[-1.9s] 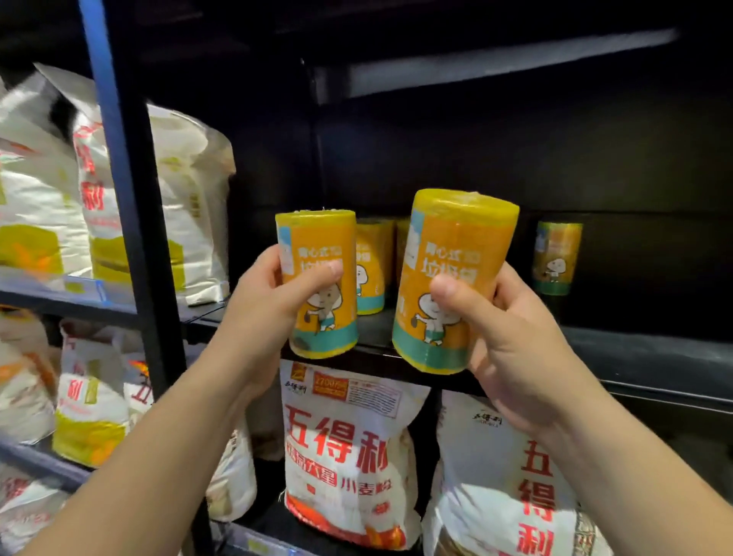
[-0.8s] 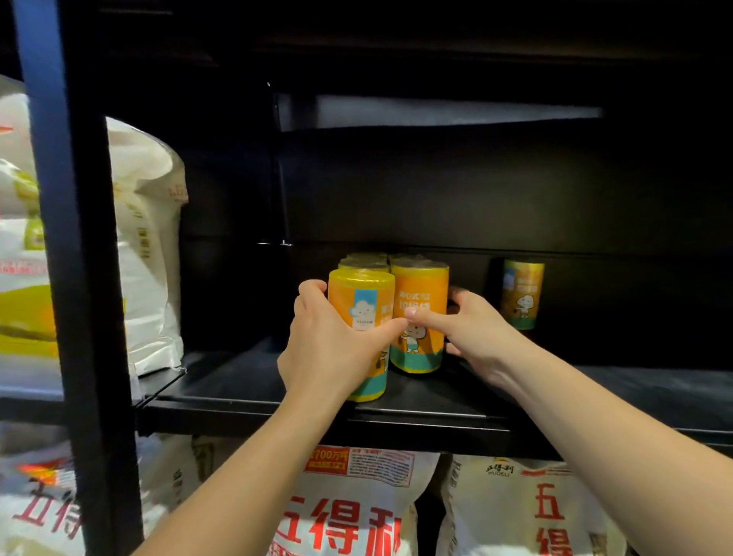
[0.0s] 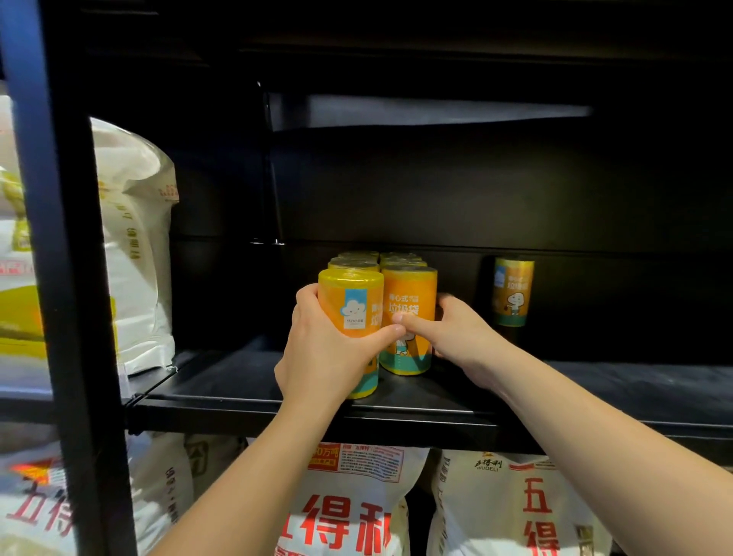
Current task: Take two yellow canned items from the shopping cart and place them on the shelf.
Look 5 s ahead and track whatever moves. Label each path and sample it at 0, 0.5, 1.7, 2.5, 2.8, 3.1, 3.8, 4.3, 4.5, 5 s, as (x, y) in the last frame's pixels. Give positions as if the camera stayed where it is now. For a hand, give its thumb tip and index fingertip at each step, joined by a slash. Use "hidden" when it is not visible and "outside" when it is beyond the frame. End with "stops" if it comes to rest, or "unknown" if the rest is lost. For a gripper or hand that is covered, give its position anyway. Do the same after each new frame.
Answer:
left hand: (402, 320)/(330, 284) (396, 332)/(304, 270) outside unknown
right hand: (390, 313)/(408, 301) (413, 310)/(448, 272) outside outside outside outside outside outside outside outside

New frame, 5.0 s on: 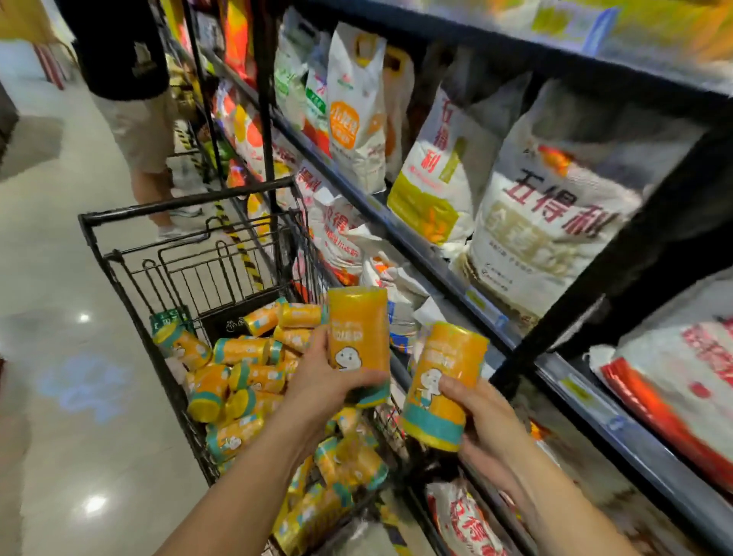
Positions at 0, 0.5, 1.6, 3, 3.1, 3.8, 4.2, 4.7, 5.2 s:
yellow can with teal band: (359, 345) (709, 386) hidden outside outside outside outside outside hidden
yellow can with teal band: (444, 385) outside hidden outside outside outside outside outside outside
left hand: (387, 378)/(358, 331) outside/(713, 338) unknown
right hand: (429, 390)/(423, 367) outside unknown

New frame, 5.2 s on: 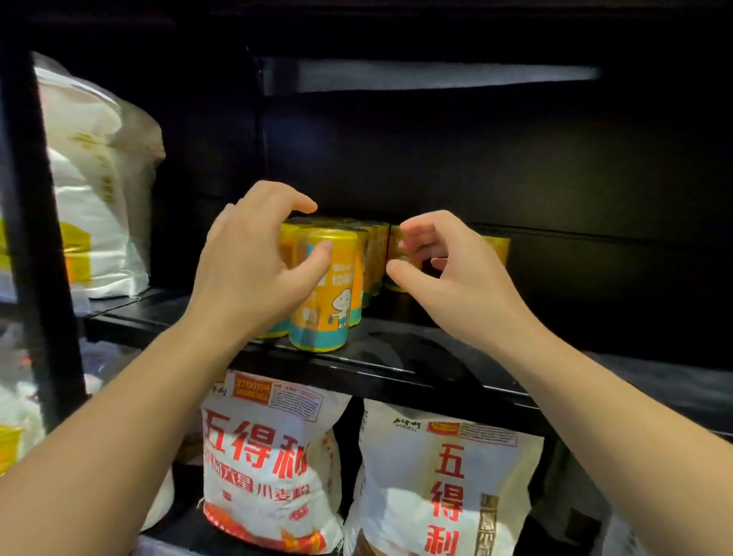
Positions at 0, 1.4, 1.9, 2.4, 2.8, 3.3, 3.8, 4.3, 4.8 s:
yellow can with teal band: hidden outside outside outside outside outside outside outside (40, 497)
yellow can with teal band: hidden outside outside outside outside outside outside outside (144, 502)
left hand: (328, 238)/(314, 206) outside outside outside outside outside outside outside (37, 464)/(80, 421)
right hand: (387, 258)/(398, 225) outside outside outside outside outside outside outside (116, 521)/(176, 451)

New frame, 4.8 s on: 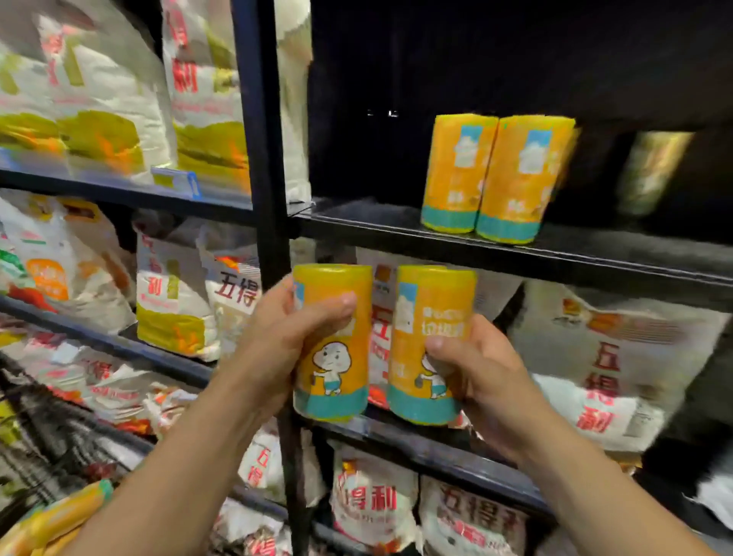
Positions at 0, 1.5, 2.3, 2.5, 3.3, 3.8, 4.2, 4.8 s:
yellow can with teal band: (332, 342) (617, 115) (564, 153) (558, 161) (553, 170) (556, 166) stops
yellow can with teal band: (431, 344) (724, 123) (604, 164) (598, 165) (592, 167) (601, 159) (630, 144) (630, 144)
left hand: (355, 310)/(343, 289) (673, 83)/(636, 54) (591, 134)/(581, 114) (583, 143)/(572, 126) (575, 153)/(562, 138) (576, 150)/(570, 128) (614, 94)/(610, 72) (681, 143)/(686, 121)
right hand: (427, 351)/(418, 317) (693, 126)/(705, 112) (578, 168)/(599, 158) (570, 170)/(592, 161) (582, 171)/(607, 158) (591, 155)/(598, 155) (638, 122)/(652, 102) (702, 170)/(703, 151)

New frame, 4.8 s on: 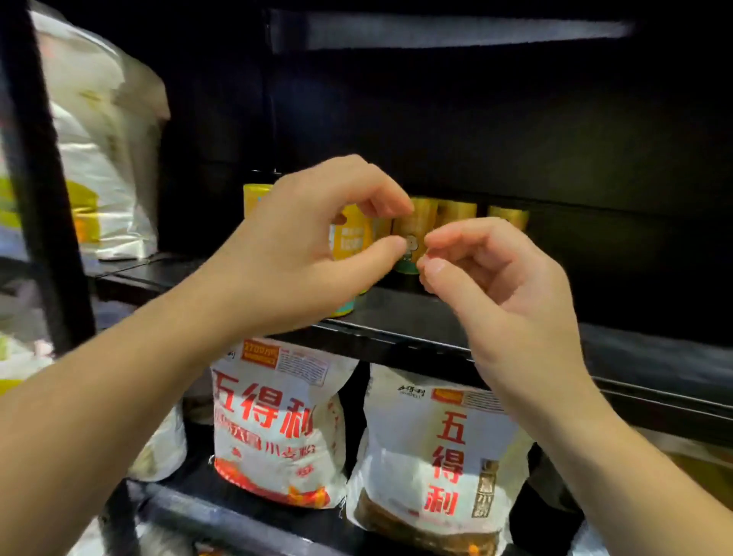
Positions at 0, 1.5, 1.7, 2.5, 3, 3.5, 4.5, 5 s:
yellow can with teal band: hidden outside outside outside outside outside outside (164, 454)
yellow can with teal band: hidden outside outside outside outside outside (15, 551) (335, 490)
left hand: (397, 235)/(408, 213) outside outside outside outside outside outside (190, 425)/(205, 376)
right hand: (423, 262)/(419, 244) outside outside outside outside outside outside/(50, 491) (318, 509)/(332, 425)

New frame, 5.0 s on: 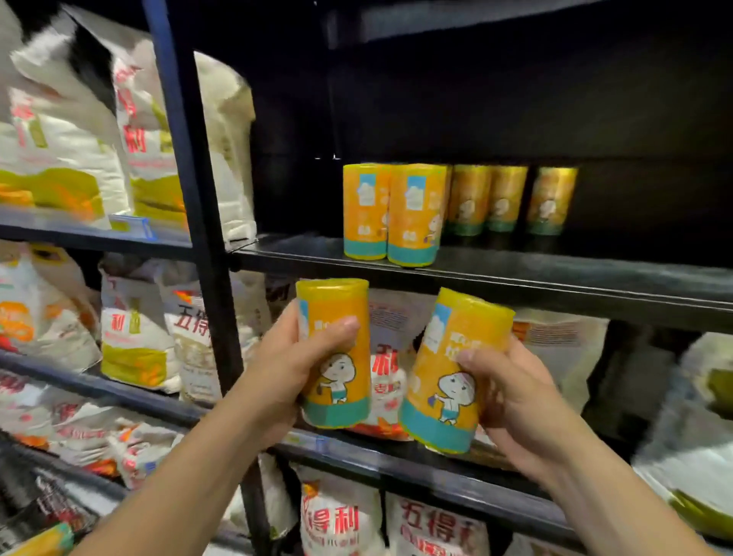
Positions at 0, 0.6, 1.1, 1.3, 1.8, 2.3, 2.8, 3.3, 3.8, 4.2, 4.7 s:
yellow can with teal band: (334, 353) (529, 229) (513, 147) (499, 156) (471, 193) (466, 202) stops
yellow can with teal band: (456, 370) (686, 271) (618, 168) (582, 164) (521, 190) (509, 200) stops
left hand: (359, 326)/(345, 306) (604, 207)/(542, 176) (551, 125)/(524, 91) (524, 137)/(502, 118) (494, 177)/(478, 168) (487, 185)/(473, 170) (482, 193)/(472, 173) (488, 181)/(475, 163) (527, 106)/(521, 96) (479, 170)/(478, 165) (222, 381)/(223, 368)
right hand: (455, 371)/(445, 331) (684, 252)/(662, 216) (614, 147)/(615, 132) (573, 147)/(586, 135) (511, 185)/(519, 174) (500, 195)/(511, 184) (495, 196)/(508, 182) (497, 200)/(516, 178) (538, 155)/(554, 136) (550, 203)/(555, 176) (301, 380)/(299, 357)

